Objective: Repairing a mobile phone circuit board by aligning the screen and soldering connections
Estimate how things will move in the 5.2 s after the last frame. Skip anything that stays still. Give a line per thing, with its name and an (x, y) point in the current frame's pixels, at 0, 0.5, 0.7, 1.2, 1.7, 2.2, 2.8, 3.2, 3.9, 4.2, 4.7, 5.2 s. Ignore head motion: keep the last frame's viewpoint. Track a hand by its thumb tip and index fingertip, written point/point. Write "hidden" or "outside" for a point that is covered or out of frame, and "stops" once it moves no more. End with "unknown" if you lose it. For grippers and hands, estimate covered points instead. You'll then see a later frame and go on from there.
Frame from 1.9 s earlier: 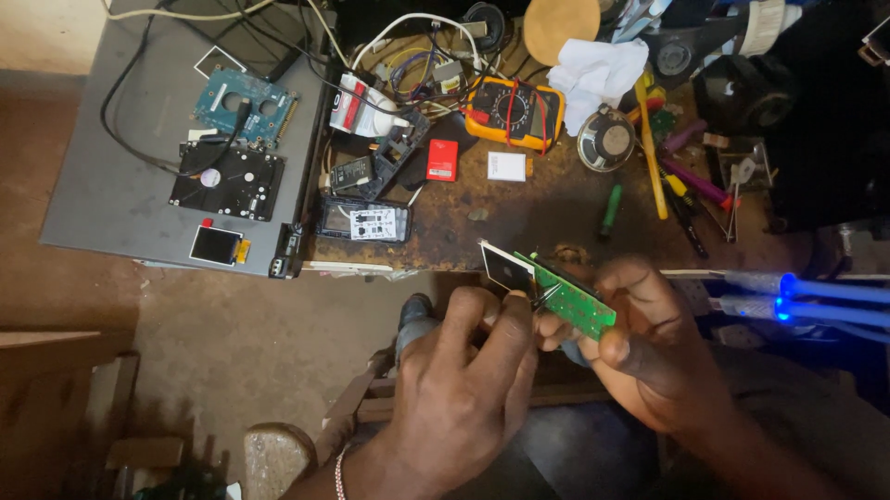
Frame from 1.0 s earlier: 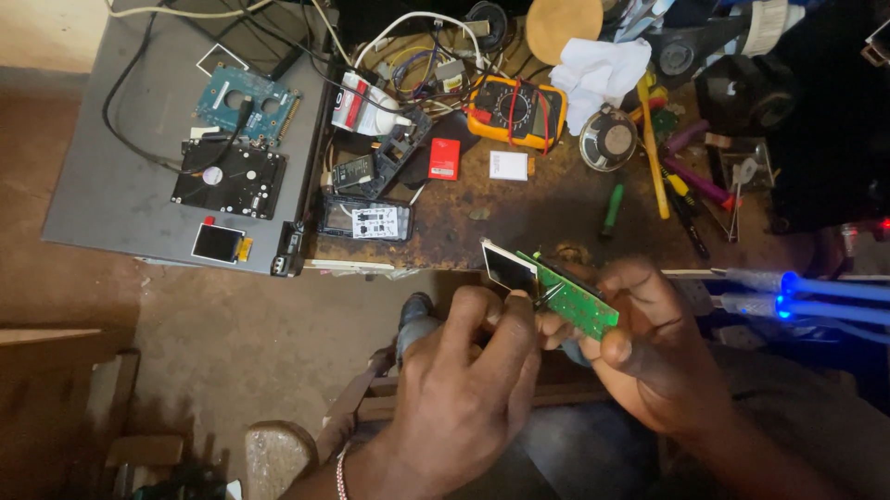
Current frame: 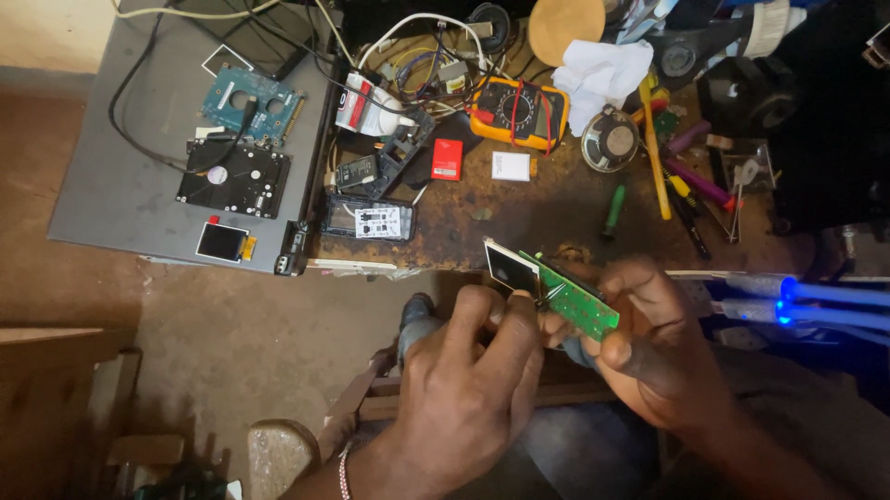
green phone circuit board with attached screen: (565, 294) (567, 297) (566, 297) (572, 303) (571, 298) (563, 279) (583, 291) (581, 267) (509, 292) (486, 324) stops
metal tweezers: (547, 299) (549, 300) (548, 300) (549, 302) (521, 305) (501, 287) (497, 279) (455, 244) (504, 369) (490, 392) (501, 348) (512, 303)
black phone battery with green stripe: (573, 276) (574, 278) (573, 278) (571, 274) (569, 271) (568, 268) hidden hidden (524, 284) (490, 315) (495, 323) (556, 279)
left hand: (536, 331)/(534, 299) (535, 331)/(534, 311) (537, 329)/(534, 301) (537, 331)/(532, 303) (517, 334)/(508, 301) (500, 316)/(515, 287) (500, 299)/(512, 274) (455, 251)/(468, 242) (507, 323)/(530, 322) (468, 300)/(508, 310) (471, 303)/(507, 300) (464, 303)/(519, 327)
right hand: (606, 355)/(603, 299) (611, 353)/(603, 300) (608, 357)/(603, 302) (631, 346)/(597, 298) (615, 347)/(600, 300) (586, 332)/(598, 295) (635, 319)/(617, 290) (632, 283)/(617, 265) (505, 332)/(529, 299) (496, 366)/(496, 332) (495, 369)/(492, 323) (554, 279)/(547, 245)

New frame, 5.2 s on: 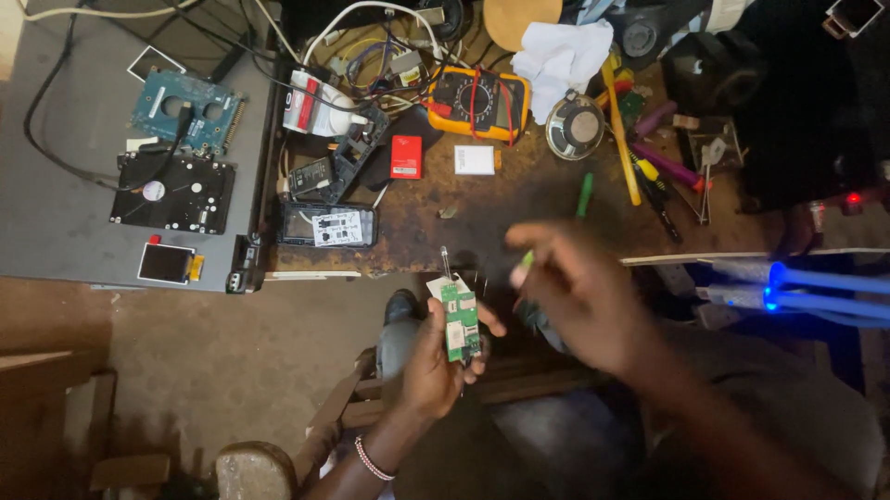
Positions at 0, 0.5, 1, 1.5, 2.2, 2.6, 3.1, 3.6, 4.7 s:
green phone circuit board with attached screen: (459, 319) (463, 324) (410, 301) (417, 302) (422, 302) (432, 306) (435, 307) (435, 306) (466, 338)
metal tweezers: (481, 299) (483, 299) (417, 262) (429, 267) (537, 193) (574, 151) hidden hidden hidden
black phone battery with green stripe: (524, 271) (544, 165) (538, 158) stops
left hand: (432, 302)/(490, 322) (437, 307)/(494, 322) (367, 291)/(435, 285) (379, 298)/(449, 290) (386, 294)/(453, 295) (397, 290)/(461, 299) (403, 289)/(465, 300) (407, 292)/(464, 293) (438, 320)/(500, 330)
right hand: (519, 273)/(511, 237) (564, 211)/(559, 191) (473, 331)/(463, 340) (451, 345)/(458, 333) (542, 220)/(529, 217) (584, 183)/(581, 172) (647, 151)/(649, 147) (603, 182)/(605, 175) (490, 317)/(476, 289)

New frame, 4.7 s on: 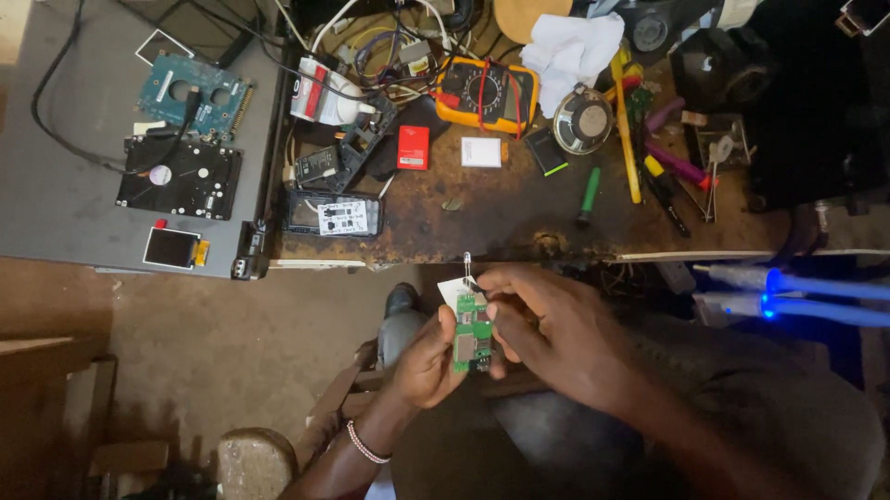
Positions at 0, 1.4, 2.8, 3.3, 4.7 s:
left hand: (445, 311)/(506, 322) (459, 313)/(515, 354) stops
right hand: (498, 309)/(484, 281) (526, 293)/(493, 264) (524, 289)/(503, 259) (523, 296)/(501, 282) (516, 283)/(499, 268)

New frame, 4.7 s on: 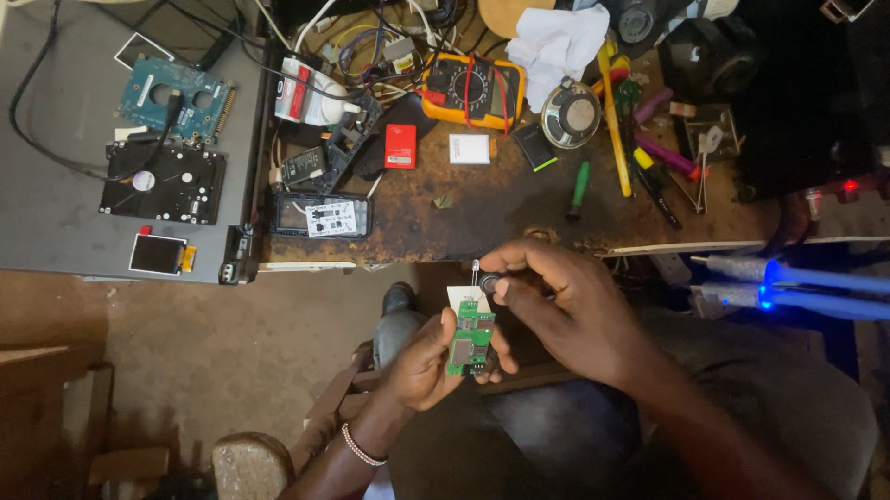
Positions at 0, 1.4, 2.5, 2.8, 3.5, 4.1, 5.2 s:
left hand: (448, 313)/(506, 348) (450, 323)/(512, 354) (459, 354)/(516, 343) (468, 347)/(515, 329) (473, 347)/(512, 323) (470, 345)/(509, 321) (468, 347)/(508, 329)
right hand: (502, 283)/(485, 267) (496, 286)/(488, 272) (489, 301)/(486, 288) (491, 296)/(485, 286) (489, 297)/(489, 287) (494, 292)/(492, 286) (493, 303)/(485, 292)

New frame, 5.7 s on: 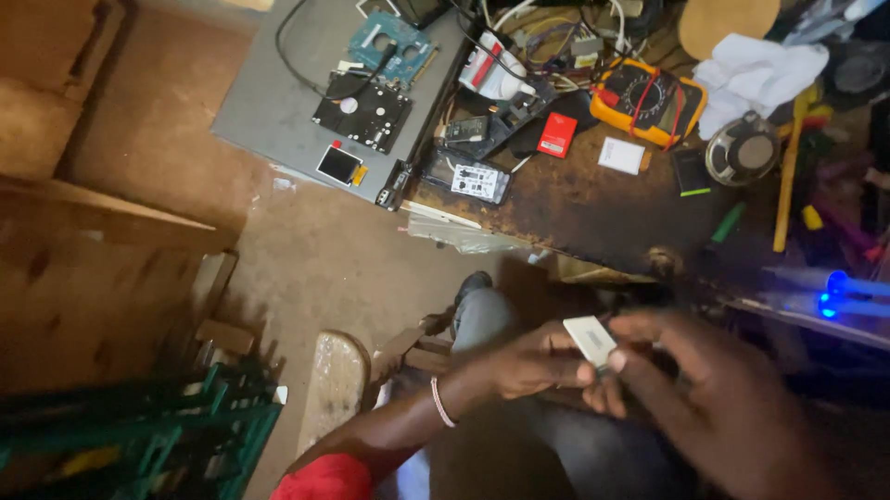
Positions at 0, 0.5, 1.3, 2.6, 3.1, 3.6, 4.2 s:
green phone circuit board with attached screen: (599, 356) (639, 456) outside outside (602, 299) (588, 291) (613, 291)
left hand: (587, 376)/(617, 377) (620, 471)/(654, 458) outside outside (590, 296)/(628, 282) (574, 286)/(619, 289) (594, 278)/(635, 299)
right hand: (622, 361)/(613, 333) (668, 455)/(656, 410) (826, 483)/(789, 423) outside (748, 278)/(738, 280) (640, 250)/(639, 232) (644, 278)/(635, 255)

